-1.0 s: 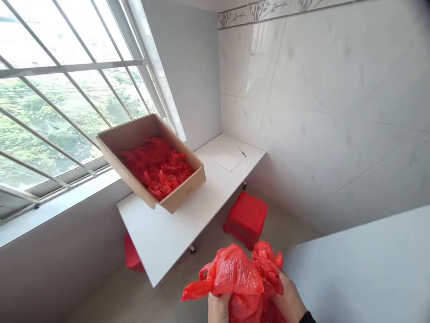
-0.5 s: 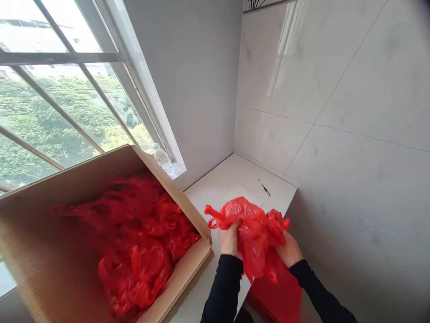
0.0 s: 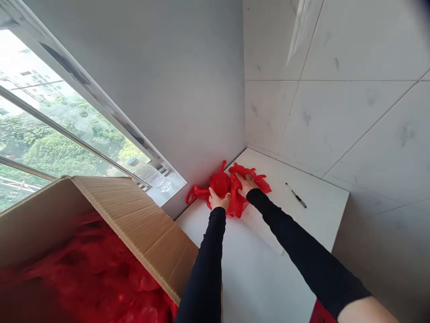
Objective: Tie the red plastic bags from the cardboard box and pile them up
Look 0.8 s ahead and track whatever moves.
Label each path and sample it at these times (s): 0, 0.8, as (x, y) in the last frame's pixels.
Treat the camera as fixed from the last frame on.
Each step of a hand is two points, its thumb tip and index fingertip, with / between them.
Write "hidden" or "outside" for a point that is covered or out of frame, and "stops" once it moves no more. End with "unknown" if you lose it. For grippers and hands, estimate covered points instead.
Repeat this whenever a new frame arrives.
bunch of red plastic bags: (229, 189) outside

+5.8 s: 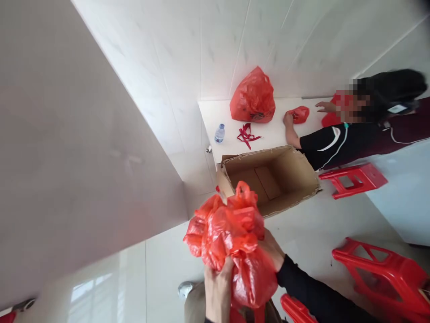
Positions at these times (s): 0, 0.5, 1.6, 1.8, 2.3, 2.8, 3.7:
larger bunch of red plastic bags: (233, 242) outside hidden hidden outside outside outside

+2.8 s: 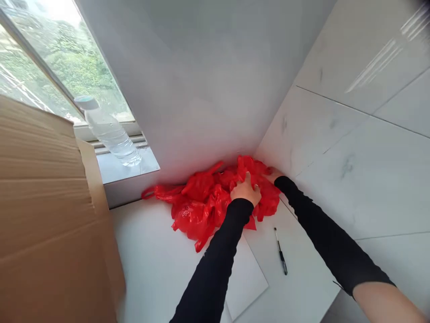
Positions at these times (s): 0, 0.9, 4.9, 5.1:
larger bunch of red plastic bags: (257, 186) (236, 275) stops
left hand: (259, 185)/(252, 177) outside outside outside
right hand: (264, 171)/(265, 170) (277, 251)/(274, 240) unknown

